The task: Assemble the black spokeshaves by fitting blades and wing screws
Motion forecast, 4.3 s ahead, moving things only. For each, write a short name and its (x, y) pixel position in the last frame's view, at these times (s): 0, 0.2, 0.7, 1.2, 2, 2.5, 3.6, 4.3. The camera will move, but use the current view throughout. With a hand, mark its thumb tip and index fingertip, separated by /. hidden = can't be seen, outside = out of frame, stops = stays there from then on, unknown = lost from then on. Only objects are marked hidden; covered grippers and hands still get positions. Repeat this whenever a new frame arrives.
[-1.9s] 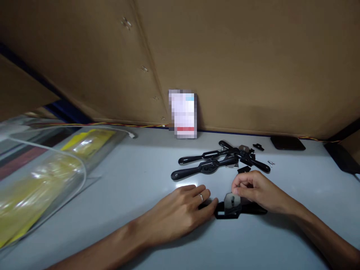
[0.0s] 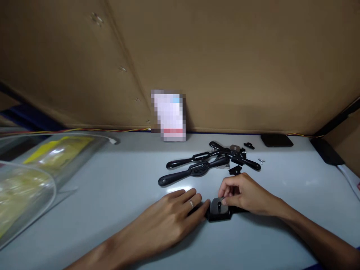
black cap plate: (249, 146) (249, 146) (249, 145) (248, 149) (217, 210) (216, 206) (219, 209) (219, 209)
right hand: (222, 202)/(221, 202) (244, 158)/(243, 162) (253, 144)/(252, 141) (250, 147)/(250, 152) (219, 203)/(221, 213) (220, 219)/(210, 222) (222, 188)/(228, 188) (223, 177)/(222, 188)

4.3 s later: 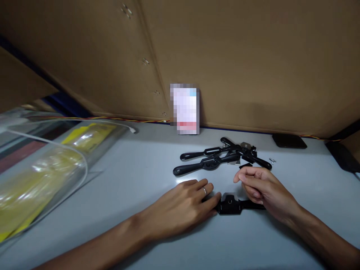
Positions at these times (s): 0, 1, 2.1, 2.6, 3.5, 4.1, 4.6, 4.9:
silver wing screw: (272, 160) (273, 160) (235, 192) (231, 195) (228, 198) (225, 197) (227, 195) (228, 195)
left hand: (217, 205)/(220, 197) (215, 206)/(219, 198) (216, 205)/(219, 199) (215, 206)/(220, 199) (217, 205)/(215, 202) stops
right hand: (236, 173)/(234, 183) (277, 163)/(274, 161) (238, 190)/(247, 200) (241, 194)/(241, 204) (229, 199)/(231, 205) (229, 196)/(228, 201) (231, 189)/(236, 199) (232, 190)/(236, 204)

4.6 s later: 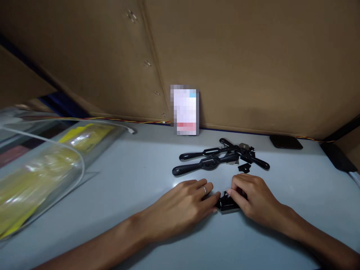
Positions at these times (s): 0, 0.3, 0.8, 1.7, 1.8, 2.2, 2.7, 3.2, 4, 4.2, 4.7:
right hand: (230, 188)/(236, 198) (231, 189)/(235, 203) (229, 192)/(230, 198) (227, 202)/(244, 220) (228, 199)/(246, 219) (231, 186)/(247, 206) (234, 182)/(250, 201) (232, 183)/(233, 199) (230, 182)/(247, 200) (228, 187)/(244, 205) (230, 184)/(247, 203)

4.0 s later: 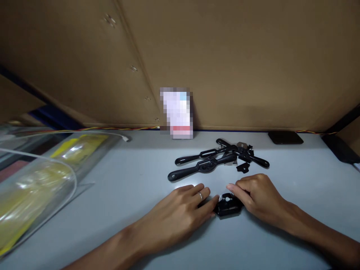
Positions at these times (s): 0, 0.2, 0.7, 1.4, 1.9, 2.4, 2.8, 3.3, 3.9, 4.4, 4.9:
black spokeshave body: (229, 211) (229, 212) (228, 212) (226, 213) (227, 212) (228, 210) (227, 211) (227, 210) (225, 212) (235, 198) (276, 169)
left hand: (214, 208)/(217, 202) (214, 208)/(216, 202) (214, 209)/(217, 202) (214, 207)/(210, 209) (214, 210)/(214, 206) (214, 209)/(217, 201) (215, 210)/(218, 201) (214, 209)/(217, 202) (215, 208)/(219, 202) (201, 177)/(207, 163) (200, 179)/(211, 168)
right hand: (228, 184)/(247, 202) (226, 189)/(244, 207) (228, 186)/(247, 204) (224, 198)/(236, 217) (227, 196)/(231, 207) (244, 195)/(244, 203) (241, 200)/(241, 207) (241, 199)/(240, 206) (225, 202)/(232, 205) (246, 194)/(242, 192) (250, 168)/(247, 166)

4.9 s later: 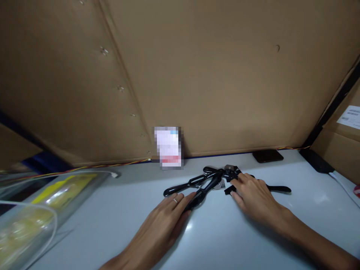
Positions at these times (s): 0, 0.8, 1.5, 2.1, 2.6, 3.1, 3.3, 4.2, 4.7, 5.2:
matte black spokeshave body: (197, 199) (216, 239) (214, 237) (214, 237) (214, 237) (212, 242) (211, 249) (197, 245) (200, 240) (199, 242)
black cap plate: (229, 190) (227, 201) (228, 205) (225, 200) (228, 207) (228, 207) (227, 210) (224, 204) (225, 201) (238, 215)
slotted steel blade: hidden (216, 186) (216, 186) (216, 186) (216, 186) (216, 186) (216, 186) (216, 186) (216, 186) (230, 198)
left hand: (187, 208)/(198, 195) (199, 247)/(213, 231) (201, 244)/(212, 230) (200, 245)/(211, 232) (199, 245)/(202, 243) (196, 262)/(207, 255) (194, 268)/outside (195, 238)/(198, 253) (186, 252)/(206, 238) (182, 250)/(208, 228)
right hand: (237, 190)/(234, 188) (232, 202)/(228, 200) (233, 215)/(229, 203) (225, 203)/(223, 200) (233, 204)/(235, 203) (230, 210)/(233, 209) (231, 214)/(234, 213) (228, 195)/(221, 196) (225, 199)/(218, 188) (232, 204)/(235, 198)

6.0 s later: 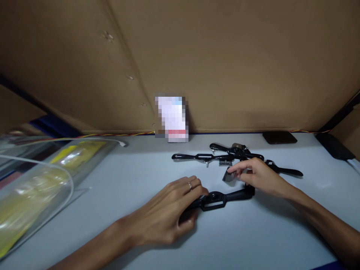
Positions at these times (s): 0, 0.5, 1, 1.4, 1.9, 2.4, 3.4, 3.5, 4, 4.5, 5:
black spokeshave body: (271, 167) (271, 167) (271, 167) (271, 167) (271, 167) (271, 167) (271, 167) (271, 167) (271, 167) (271, 167) (263, 169)
matte black spokeshave body: (213, 201) (220, 205) (222, 207) stops
black cap plate: (249, 188) hidden hidden hidden hidden (249, 185) (220, 203) stops
slotted steel blade: (229, 175) (225, 188) (221, 197) (221, 200) (221, 200) (219, 196) stops
left hand: (191, 207)/(206, 202) (202, 208)/(210, 207) (204, 205)/(207, 208) (204, 206)/(208, 205) (204, 208)/(207, 207) (204, 207)/(209, 207) (203, 209)/(206, 210) (204, 208)/(206, 210) (203, 208)/(205, 211) (203, 208)/(205, 211) (204, 208)/(207, 210)
right hand: (239, 176)/(227, 174) (226, 182)/(225, 190) (221, 191)/(219, 197) (222, 193)/(217, 199) (224, 186)/(220, 193) (256, 176)/(247, 177) (224, 196)/(229, 203) (227, 183)/(231, 191) (254, 150)/(245, 144) (249, 151)/(243, 151) (249, 152)/(246, 154)

